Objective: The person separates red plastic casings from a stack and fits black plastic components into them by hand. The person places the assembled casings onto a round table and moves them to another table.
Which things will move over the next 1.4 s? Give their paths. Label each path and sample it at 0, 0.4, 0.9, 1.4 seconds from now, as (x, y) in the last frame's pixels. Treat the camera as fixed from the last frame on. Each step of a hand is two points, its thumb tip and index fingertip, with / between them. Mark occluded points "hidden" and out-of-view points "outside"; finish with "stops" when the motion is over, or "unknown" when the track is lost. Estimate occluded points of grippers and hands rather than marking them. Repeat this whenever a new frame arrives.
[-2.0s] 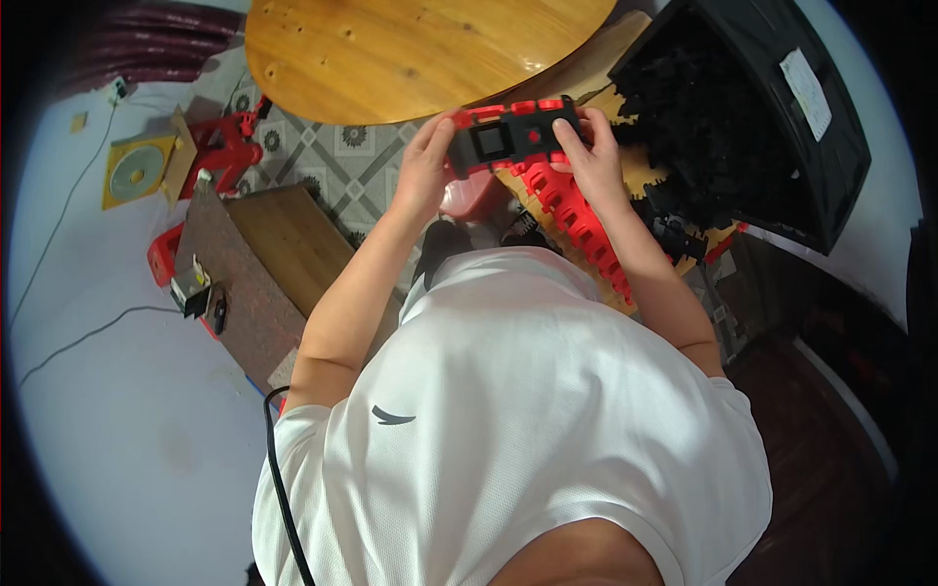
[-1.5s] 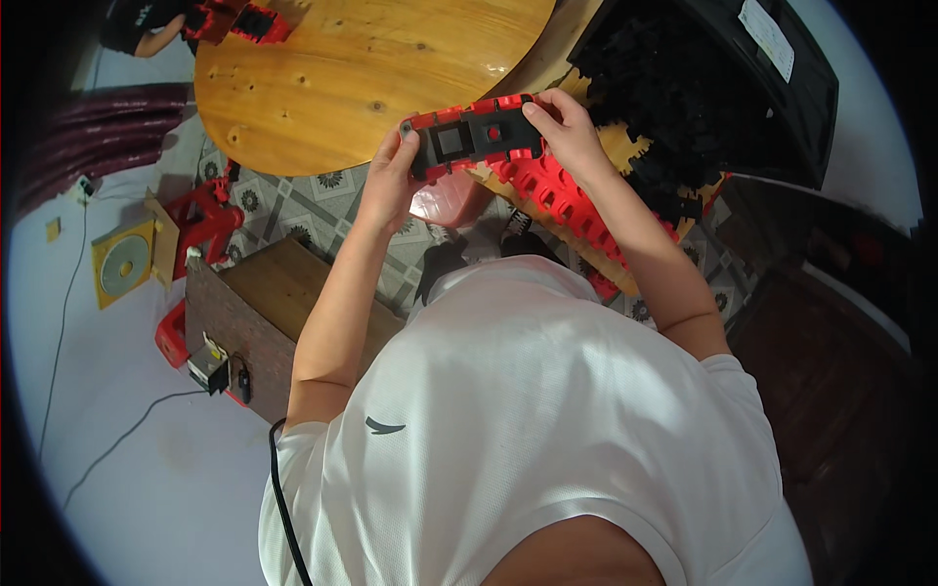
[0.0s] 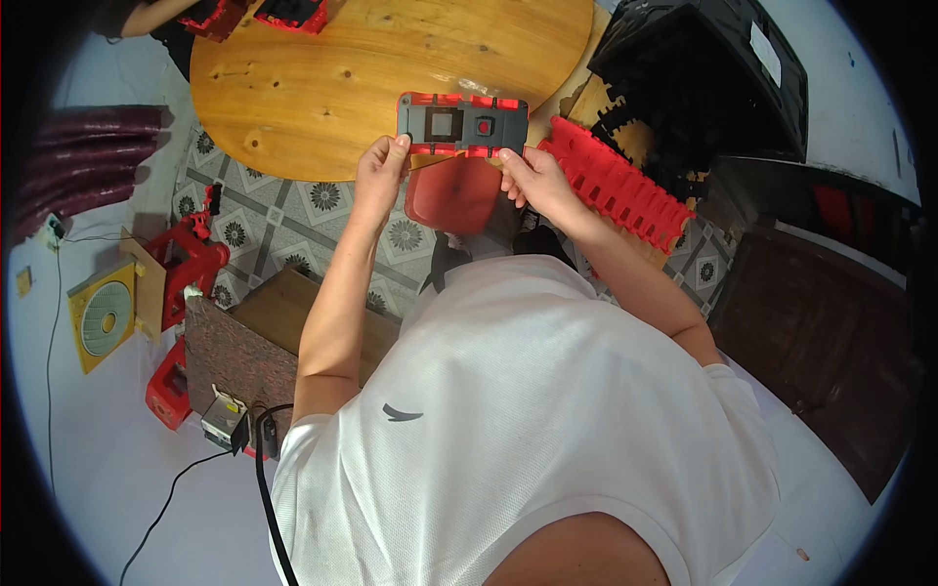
red casing with black insert: (462, 125) (434, 129) (349, 121) (359, 107)
left hand: (405, 135)/(403, 159) (374, 146)/(386, 163) (359, 141)/(376, 136) (370, 129)/(365, 125)
right hand: (504, 151)/(503, 173) (490, 145)/(492, 173) (396, 146)/(391, 170) (397, 139)/(390, 163)

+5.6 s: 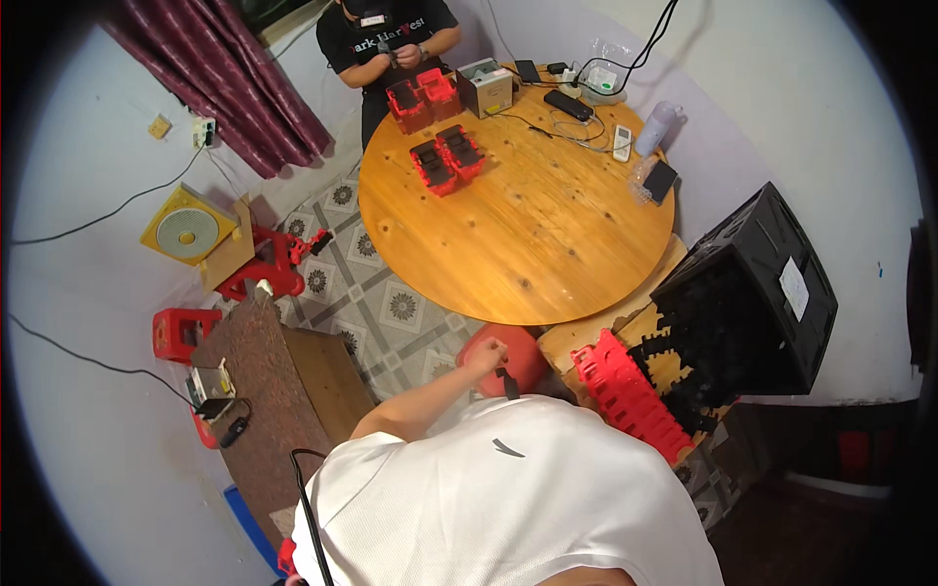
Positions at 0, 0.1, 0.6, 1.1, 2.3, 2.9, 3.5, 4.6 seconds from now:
red plastic casing: hidden hidden hidden hidden (672, 431) (655, 415) (652, 401) (542, 379)
black plastic component: hidden hidden hidden hidden hidden (683, 443) (705, 409) (580, 382)
left hand: (499, 341)/(498, 345) (526, 359)/(524, 363) (560, 378)/(559, 381) (584, 390)/(580, 392) (680, 417)/(671, 432) (657, 393)/(656, 407) (656, 373)/(661, 399) (547, 343)/(571, 367)
right hand: (627, 431)/(631, 432) (639, 433)/(643, 433) (633, 398)/(634, 402) (701, 442)/(697, 448) (655, 445)/(656, 441) (700, 445)/(701, 438) (725, 423)/(730, 418) (623, 359)/(617, 363)

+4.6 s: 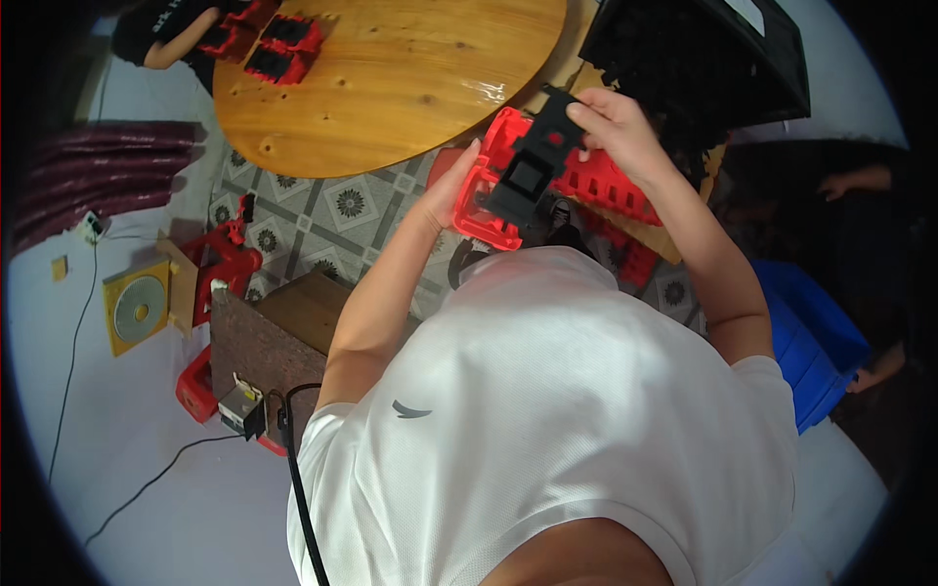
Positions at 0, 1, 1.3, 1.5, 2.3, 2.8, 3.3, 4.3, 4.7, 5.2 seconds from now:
red plastic casing: (495, 179) (505, 184) (529, 172) (589, 174) (704, 136) (697, 147) (689, 132) (586, 86) (643, 120) (627, 97)
black plastic component: (535, 157) (515, 184) (563, 183) (606, 184) (709, 133) (701, 145) (695, 129) (589, 80) (646, 115) (631, 93)
left hand: (477, 136)/(523, 151) (492, 136)/(538, 164) (523, 143)/(542, 162) (572, 135)/(587, 159) (675, 129)/(667, 136) (660, 132)/(652, 136) (655, 111)/(646, 119) (529, 99)/(533, 109) (599, 119)/(593, 120) (585, 94)/(576, 89)
right hand: (572, 106)/(569, 115) (558, 132)/(570, 122) (570, 121)/(568, 119) (623, 122)/(619, 126) (718, 122)/(711, 133) (713, 174)/(700, 190) (699, 163)/(689, 177) (614, 112)/(616, 135) (665, 144)/(661, 156) (658, 125)/(646, 138)

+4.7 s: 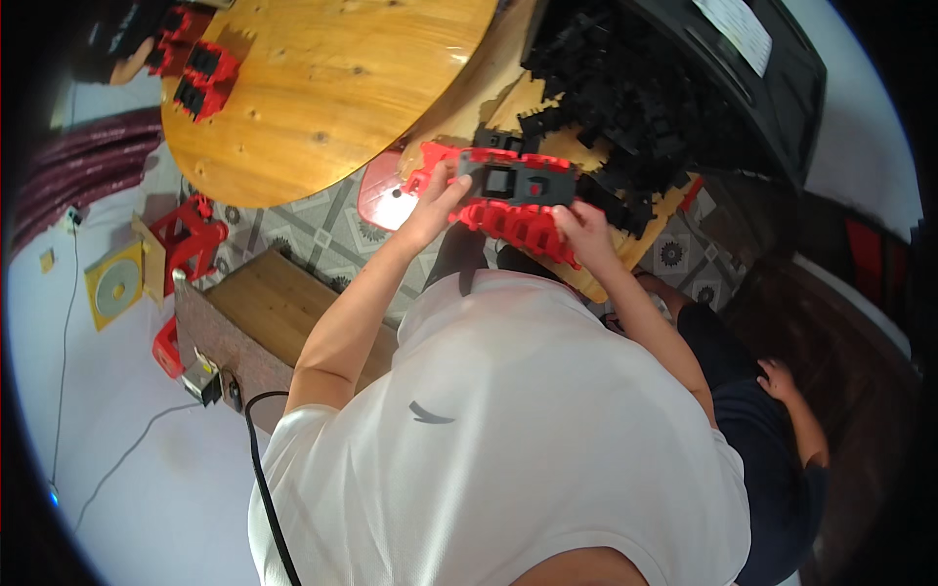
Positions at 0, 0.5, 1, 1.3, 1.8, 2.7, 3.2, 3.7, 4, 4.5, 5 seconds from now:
red plastic casing: (516, 183) (492, 157) (345, 59) (290, 12) (301, 4) stops
black plastic component: (516, 182) (494, 155) (338, 52) (286, 3) outside stops
red plastic casing: hidden hidden hidden hidden hidden (582, 247) (608, 251) (511, 226) (474, 241) (473, 224) (512, 212)
black plastic component: hidden hidden hidden hidden hidden hidden hidden hidden (564, 140) (549, 141) (582, 182)
stack of red casings: (501, 217) (501, 217) (501, 217) (501, 217) (505, 202) (498, 208) (497, 203) (471, 207) stops
left hand: (463, 179)/(464, 175) (450, 147)/(450, 134) (320, 49)/(323, 47) (259, 16)/(264, 19) (525, 212)/(529, 203) (528, 240)/(571, 226) (558, 242)/(580, 217) (500, 222)/(511, 223) (453, 241)/(473, 235) (446, 221)/(488, 221) (483, 197)/(523, 205)
right hand: (552, 207)/(549, 218) (536, 190)/(523, 202) (554, 222)/(555, 226) (613, 219)/(618, 223) (654, 197)/(654, 201) (584, 249)/(585, 244) (617, 259)/(617, 255) (562, 143)/(579, 144) (560, 141)/(575, 137) (553, 146)/(569, 139) (596, 183)/(605, 176)

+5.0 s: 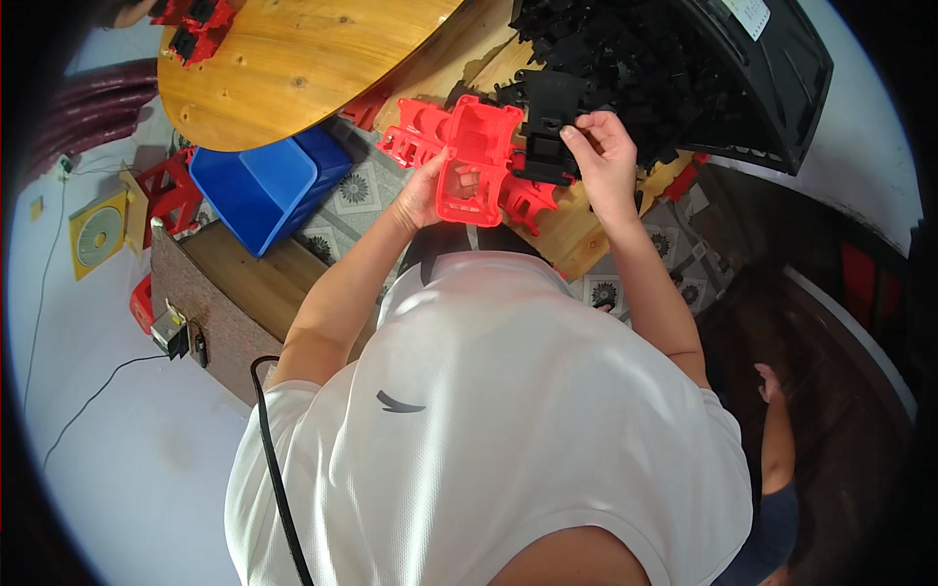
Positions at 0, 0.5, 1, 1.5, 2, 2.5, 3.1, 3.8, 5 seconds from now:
red plastic casing: (476, 160) (479, 162) (436, 191) (433, 186) (314, 228) (237, 283) (217, 290) (198, 308) (176, 111)
black plastic component: (550, 126) (485, 152) (442, 184) (429, 181) (309, 224) (233, 285) (211, 291) (193, 307) (169, 111)
left hand: (445, 141)/(489, 154) (455, 141)/(492, 148) (434, 153)/(466, 164) (385, 174)/(424, 159) (310, 204)/(349, 189) (239, 253)/(268, 238) (230, 264)/(248, 244) (208, 275)/(226, 257) (217, 99)/(249, 89)
right hand: (565, 129)/(576, 122) (513, 133)/(525, 120) (497, 140)/(517, 116) (494, 128)/(504, 127) (394, 151)/(401, 158) (284, 206)/(293, 207) (262, 194)/(270, 193) (225, 200)/(234, 197) (277, 80)/(289, 98)

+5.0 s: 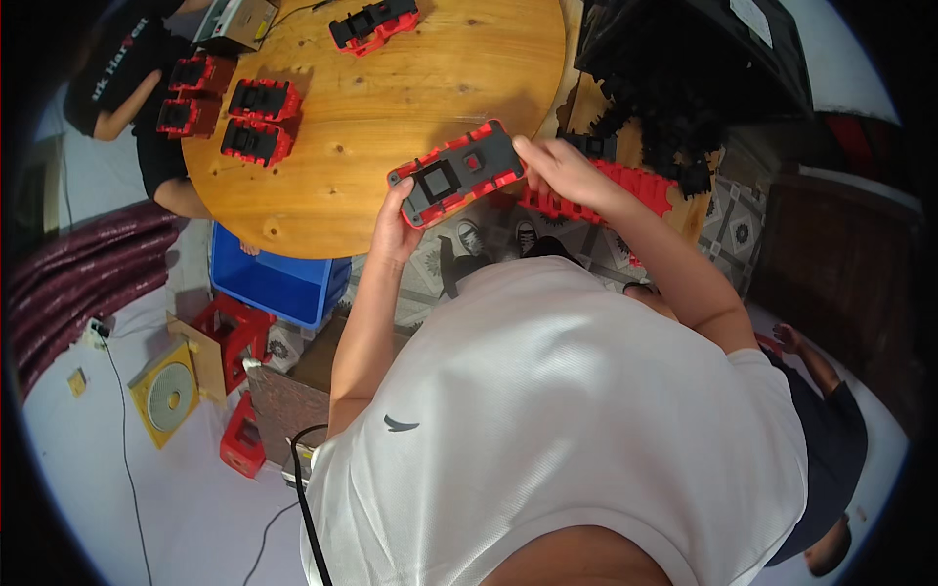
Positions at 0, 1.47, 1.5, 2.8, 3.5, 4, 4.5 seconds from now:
red plastic casing: (375, 26) (353, 9) (347, 8) (339, 18) stops
black plastic component: (372, 21) (353, 3) (347, 2) (326, 11) stops
red plastic casing: (457, 174) (316, 47) (315, 47) (323, 50) stops
black plastic component: (456, 173) (315, 45) (315, 45) (307, 46) stops
red plastic casing: hidden hidden hidden (641, 204) (667, 199) (638, 192) (626, 209)
stack of red casings: (601, 193) (601, 193) (601, 193) (601, 193) (617, 181) (624, 184) (624, 184)
left hand: (408, 176)/(429, 165) (338, 54)/(337, 59) (328, 53)/(327, 58) (614, 226)/(631, 190) (667, 196)/(645, 171) (632, 184)/(620, 172) (632, 163)/(637, 177)
right hand: (515, 145)/(522, 164) (371, 11)/outside (355, 18)/(360, 0) (643, 200)/(643, 199) (675, 213)/(672, 207) (674, 187)/(675, 172) (703, 190)/(697, 168)

